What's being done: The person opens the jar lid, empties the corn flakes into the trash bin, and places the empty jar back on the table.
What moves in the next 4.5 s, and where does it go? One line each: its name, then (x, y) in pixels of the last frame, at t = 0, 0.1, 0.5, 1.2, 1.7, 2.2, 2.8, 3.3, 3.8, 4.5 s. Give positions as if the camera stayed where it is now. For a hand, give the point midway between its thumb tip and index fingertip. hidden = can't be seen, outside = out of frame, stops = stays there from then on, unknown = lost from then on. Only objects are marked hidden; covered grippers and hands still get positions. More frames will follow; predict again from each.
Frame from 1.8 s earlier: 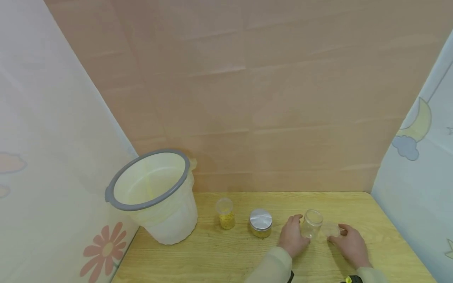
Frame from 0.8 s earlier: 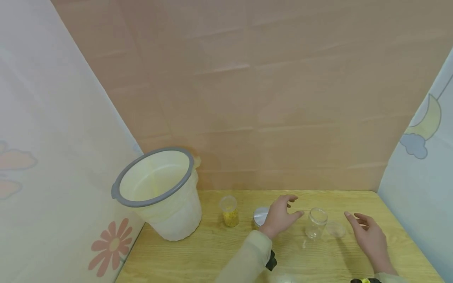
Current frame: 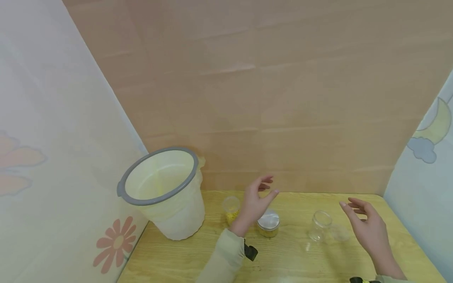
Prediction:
left hand: (281, 185) (279, 185) (274, 197) (265, 223) (264, 237) (263, 245) (262, 244) (263, 244) (261, 243) (257, 233)
right hand: (353, 204) (351, 202) (339, 200) (314, 208) (296, 216) (280, 223) (273, 222) (271, 223) (270, 220) (263, 221)

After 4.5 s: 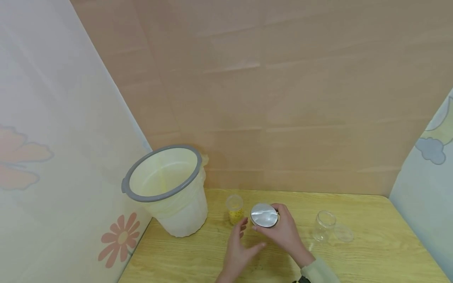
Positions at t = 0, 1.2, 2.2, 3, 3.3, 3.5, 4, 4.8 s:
wide clear plastic jar: (262, 226) (257, 237) (258, 251) stops
silver metal jar lid: (264, 215) (259, 228) (263, 235) (257, 232) (256, 231) (258, 232) (263, 233) (260, 231)
left hand: (259, 232) (267, 234) (274, 244) (271, 241) stops
right hand: (265, 220) (256, 230) (259, 238) (279, 230) (271, 234) (266, 235) (259, 235) (274, 232)

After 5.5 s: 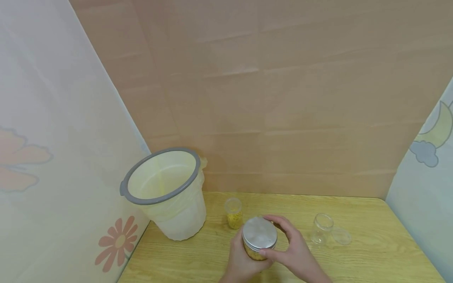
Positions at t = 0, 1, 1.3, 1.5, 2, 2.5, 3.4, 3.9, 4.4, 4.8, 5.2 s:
wide clear plastic jar: (258, 250) (262, 249) (262, 249) (261, 250) (262, 252) (262, 252) (261, 250) (261, 250) (259, 246) (252, 236) (232, 224)
silver metal jar lid: (260, 233) (265, 232) (263, 231) (263, 232) (266, 234) (267, 233) (262, 232) (264, 233) (273, 227) (285, 228) (286, 229)
left hand: (272, 241) (276, 241) (276, 242) (276, 242) (278, 244) (278, 243) (275, 240) (276, 242) (275, 245) (262, 237) (242, 224)
right hand: (265, 236) (270, 233) (278, 232) (278, 234) (269, 237) (271, 235) (272, 237) (268, 235) (276, 229) (287, 230) (288, 231)

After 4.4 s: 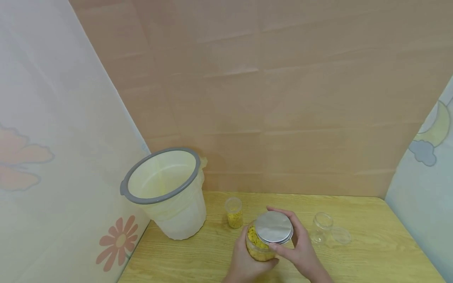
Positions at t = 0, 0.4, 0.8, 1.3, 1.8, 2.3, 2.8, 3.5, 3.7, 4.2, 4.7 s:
wide clear plastic jar: (259, 245) (252, 235) (233, 224) (206, 217) (179, 214) (150, 206) (142, 195) (141, 186) stops
silver metal jar lid: (273, 226) (286, 227) stops
left hand: (275, 244) (262, 236) (242, 224) (215, 217) (184, 215) (152, 207) (142, 198) (138, 190) stops
right hand: (277, 229) (288, 229) stops

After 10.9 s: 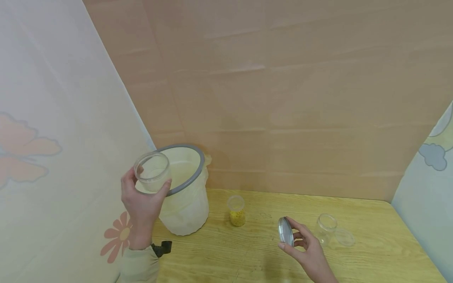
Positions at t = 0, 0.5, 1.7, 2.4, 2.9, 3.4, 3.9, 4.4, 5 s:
wide clear plastic jar: (153, 172) (175, 177) (236, 220) (246, 239) (253, 238) (259, 234) (262, 228) stops
left hand: (154, 175) (177, 180) (240, 224) (250, 243) (258, 242) (262, 239) (265, 233) stops

